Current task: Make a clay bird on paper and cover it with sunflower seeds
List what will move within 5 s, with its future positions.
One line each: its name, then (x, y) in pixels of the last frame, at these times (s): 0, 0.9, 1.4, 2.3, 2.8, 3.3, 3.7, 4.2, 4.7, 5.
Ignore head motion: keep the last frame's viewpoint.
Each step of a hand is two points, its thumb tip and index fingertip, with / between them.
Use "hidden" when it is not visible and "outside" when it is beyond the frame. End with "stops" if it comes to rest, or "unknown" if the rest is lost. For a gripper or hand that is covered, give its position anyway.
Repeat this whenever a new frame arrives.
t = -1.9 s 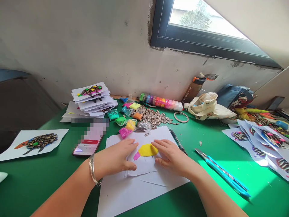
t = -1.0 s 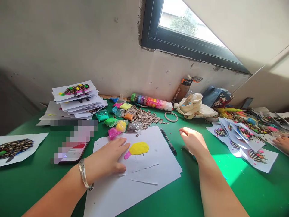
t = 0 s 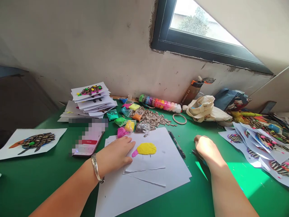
striped sunflower seed: hidden (153, 141) (152, 141) (154, 143) (154, 143) (151, 142) (147, 142) stops
left hand: (130, 157)/(135, 149) (144, 159)/(146, 147) (144, 161)/(146, 148) (144, 161)/(145, 147) (144, 161)/(145, 147) (144, 161)/(146, 148) (144, 161)/(145, 149) (143, 161)/(145, 150) (143, 162)/(145, 149) (143, 160)/(143, 146)
right hand: (198, 142)/(195, 142) (156, 140)/(152, 143) (155, 142)/(151, 145) (158, 144)/(155, 148) (158, 144)/(156, 148) (154, 142)/(151, 145) (151, 142)/(148, 144) (150, 142)/(147, 145) stops

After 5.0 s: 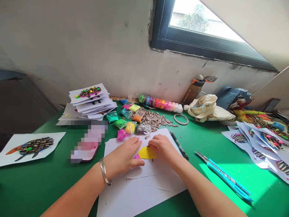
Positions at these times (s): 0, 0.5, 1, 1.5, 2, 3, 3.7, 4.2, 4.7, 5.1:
striped sunflower seed: (148, 146) hidden hidden hidden hidden (159, 154) hidden hidden hidden hidden
left hand: (145, 164)/(144, 149) (141, 165)/(142, 150) (142, 165)/(142, 148) (142, 165)/(142, 147) (141, 165)/(142, 150) (141, 163)/(142, 146) (152, 169)/(155, 150) (153, 170)/(158, 153) (153, 170)/(159, 154) unknown
right hand: (152, 145)/(150, 149) (146, 145)/(144, 149) (147, 146)/(145, 149) (149, 146)/(145, 149) (147, 147)/(145, 150) (163, 151)/(159, 155) (163, 154)/(160, 158) (163, 152)/(160, 155) (164, 151)/(161, 154) (165, 149)/(162, 152)

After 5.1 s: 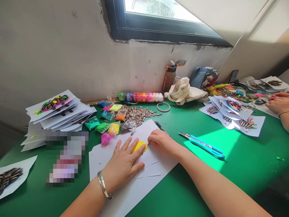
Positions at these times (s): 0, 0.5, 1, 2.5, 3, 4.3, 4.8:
right hand: (151, 140)/(149, 144) (151, 141)/(150, 146) (150, 143)/(152, 149) (150, 140)/(149, 143) (153, 147)/(147, 150) (154, 145)/(144, 144) (151, 144)/(142, 142)

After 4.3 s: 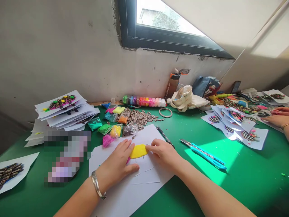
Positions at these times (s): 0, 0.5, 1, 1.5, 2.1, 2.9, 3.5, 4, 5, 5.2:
right hand: (154, 150)/(145, 148) (152, 149)/(143, 146) (149, 149)/(142, 145) (153, 149)/(144, 147) (152, 150)/(143, 146) (151, 149)/(142, 144) (153, 149)/(143, 146) (149, 152)/(140, 146) (156, 146)/(147, 139) (153, 146)/(146, 142)

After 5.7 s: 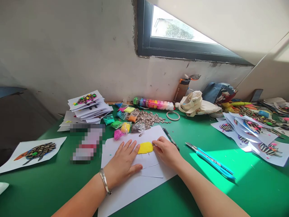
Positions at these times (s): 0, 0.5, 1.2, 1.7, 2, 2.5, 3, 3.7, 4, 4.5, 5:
left hand: (142, 165)/(140, 146) (140, 162)/(138, 143) (138, 159)/(138, 141) (137, 158)/(137, 140) (133, 162)/(133, 144) (134, 164)/(134, 145) stops
right hand: (155, 145)/(152, 145) (156, 142)/(153, 143) (156, 142)/(155, 143) (158, 141)/(156, 141) (159, 142)/(156, 143) (139, 152)/(136, 156) (141, 148)/(139, 152) (136, 155)/(135, 159) (136, 155)/(135, 160) (136, 154)/(135, 159) (136, 153)/(134, 157)

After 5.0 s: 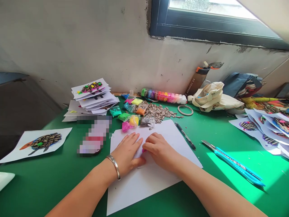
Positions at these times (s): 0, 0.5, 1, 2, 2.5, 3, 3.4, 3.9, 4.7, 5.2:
striped sunflower seed: hidden hidden hidden hidden hidden (188, 114) (162, 132) (159, 135) (159, 137) (159, 138)
left hand: (143, 161)/(144, 140) (143, 161)/(144, 140) (145, 161)/(143, 140) (145, 161)/(143, 139) (145, 161)/(143, 140) (143, 158)/(142, 138) (142, 156)/(141, 138) (142, 156)/(141, 138) (148, 162)/(148, 144) (146, 167)/(147, 146)
right hand: (147, 148)/(144, 153) (148, 148)/(145, 152) (155, 155)/(147, 157) (152, 155)/(149, 159) (155, 155)/(148, 158) (191, 115)/(187, 114) (166, 131)/(160, 131) (165, 135)/(158, 134) (164, 136)/(159, 139) (164, 136)/(159, 139)

